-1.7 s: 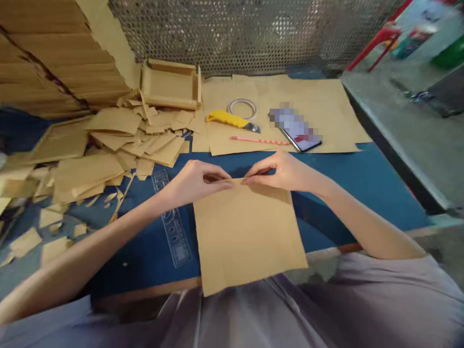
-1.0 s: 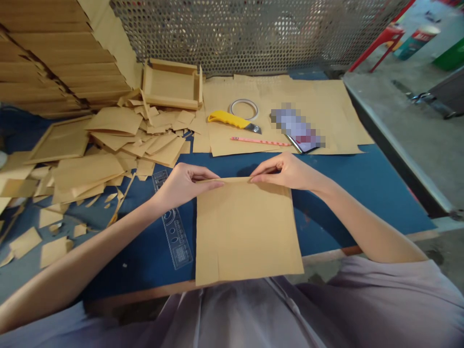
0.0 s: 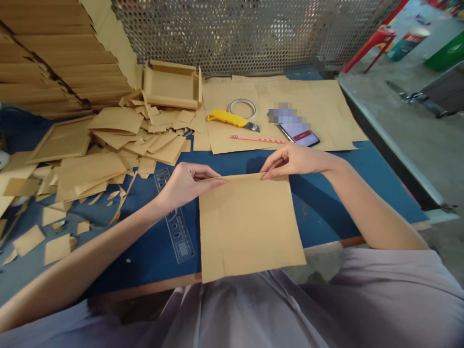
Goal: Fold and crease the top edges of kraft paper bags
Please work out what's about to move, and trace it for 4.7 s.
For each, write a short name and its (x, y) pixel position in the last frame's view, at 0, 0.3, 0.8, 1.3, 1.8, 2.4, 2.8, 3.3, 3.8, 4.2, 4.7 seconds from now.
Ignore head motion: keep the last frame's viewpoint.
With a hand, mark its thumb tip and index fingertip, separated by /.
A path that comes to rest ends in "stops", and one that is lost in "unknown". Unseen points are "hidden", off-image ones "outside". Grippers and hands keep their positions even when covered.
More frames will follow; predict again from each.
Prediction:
kraft paper bag: (249, 223) (244, 224) (249, 224) (249, 225) (252, 226) (256, 226) (256, 226) (261, 229) stops
right hand: (264, 180)/(260, 178) (265, 183)/(256, 178) (245, 183)/(244, 184) (242, 183)/(240, 185) (235, 183)/(237, 187) (235, 182)/(241, 187) (234, 182)/(233, 185) (236, 184)/(234, 187) (234, 182)/(236, 188) (230, 186)/(234, 188) (232, 189)/(231, 190)

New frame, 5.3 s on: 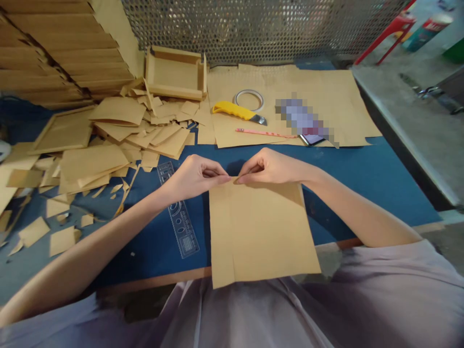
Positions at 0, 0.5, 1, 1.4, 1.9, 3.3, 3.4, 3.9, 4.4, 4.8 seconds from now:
kraft paper bag: (261, 228) (252, 219) (246, 216) (254, 217) (263, 209) (265, 206) (267, 207) (272, 215) (270, 216) (266, 216)
left hand: (232, 180)/(229, 183) (222, 174)/(220, 176) (214, 173)/(212, 175) (212, 177)/(210, 181) (212, 165)/(211, 168) (222, 173)/(220, 171) (223, 174)/(220, 173) (227, 180)/(225, 178) (228, 177)/(224, 178) (227, 174)/(224, 176)
right hand: (239, 185)/(240, 187) (253, 174)/(258, 180) (275, 165)/(279, 173) (280, 163)/(288, 173) (291, 157)/(294, 165) (288, 153)/(287, 157) (288, 153)/(286, 156) (238, 174)/(232, 179) (231, 173)/(229, 179) (231, 172)/(230, 177)

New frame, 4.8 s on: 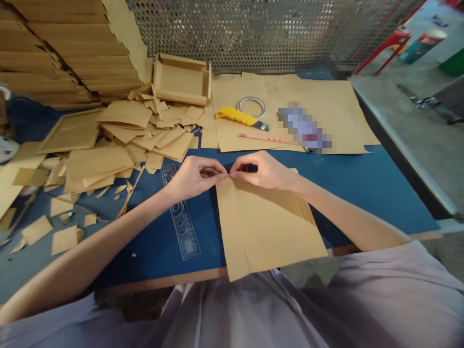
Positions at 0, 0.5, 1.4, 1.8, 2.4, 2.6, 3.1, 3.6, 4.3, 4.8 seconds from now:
clear plastic ruler: (181, 212) (181, 212) (181, 212) (181, 212) (181, 212) (181, 212) (181, 212) (190, 202) (285, 193) (297, 173)
left hand: (230, 177)/(226, 179) (224, 174)/(224, 173) (216, 181)/(201, 190) (236, 203)/(249, 180) (232, 207)/(241, 183) (197, 197)/(211, 175) (189, 229)/(193, 188) (202, 205)/(185, 192) (303, 216)/(287, 207) (247, 191)/(255, 179)
right hand: (234, 175)/(232, 180) (241, 171)/(243, 176) (257, 167)/(258, 167) (254, 164)/(243, 161) (242, 181)/(227, 164) (262, 150)/(235, 152) (289, 123)/(265, 137) (280, 131)/(261, 143) (269, 180)/(258, 186) (266, 157)/(279, 167)

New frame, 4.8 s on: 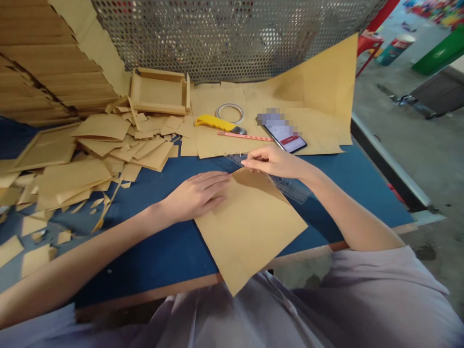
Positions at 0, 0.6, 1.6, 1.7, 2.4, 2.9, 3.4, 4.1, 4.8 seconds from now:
clear plastic ruler: (270, 178) (276, 182) (236, 180) (230, 188) (225, 200) (253, 192) (223, 210) (183, 227) (171, 215)
left hand: (224, 198)/(233, 185) (222, 201)/(233, 186) (210, 180)/(220, 171) (206, 175)/(213, 155) (213, 185)/(223, 188) (237, 179)/(244, 185) (205, 196)/(218, 198) (162, 210)/(184, 215) (216, 182)/(217, 173)
right hand: (241, 163)/(256, 173) (253, 168)/(271, 170) (245, 178)/(235, 183) (235, 188)/(227, 193) (247, 171)/(238, 172) (247, 168)/(242, 167) (247, 169)/(241, 166) (241, 181)/(240, 171) (240, 190)/(254, 171)

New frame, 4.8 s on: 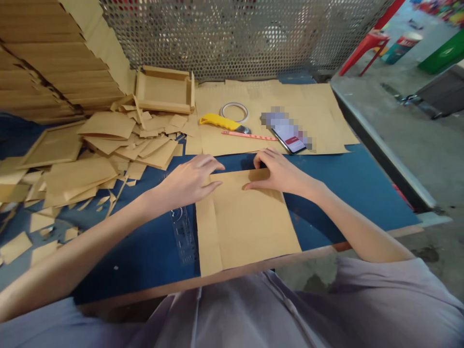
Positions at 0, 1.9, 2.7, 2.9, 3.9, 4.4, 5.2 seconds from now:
kraft paper bag: (245, 218) (235, 222) (233, 224) (231, 227) (227, 222) (230, 215) (228, 222)
right hand: (245, 189)/(259, 171) (249, 172)/(246, 168) (249, 181)/(244, 174) (251, 188)/(241, 175) (245, 176)/(243, 165) (245, 174)/(243, 159) (251, 165)/(246, 150)

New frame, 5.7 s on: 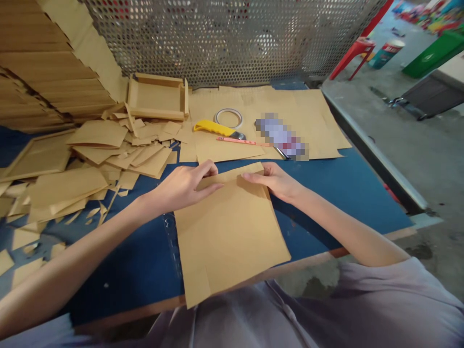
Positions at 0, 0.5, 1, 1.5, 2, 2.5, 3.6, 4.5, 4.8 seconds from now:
kraft paper bag: (228, 230) (222, 238) (221, 228) (218, 230) (218, 234) (219, 239) (219, 244) (220, 247) (221, 248)
left hand: (221, 185)/(212, 180) (236, 186)/(238, 174) (239, 175)/(240, 171) (236, 178)/(237, 177) (239, 178)/(239, 180) (238, 178)/(236, 181) (237, 183)/(236, 184) stops

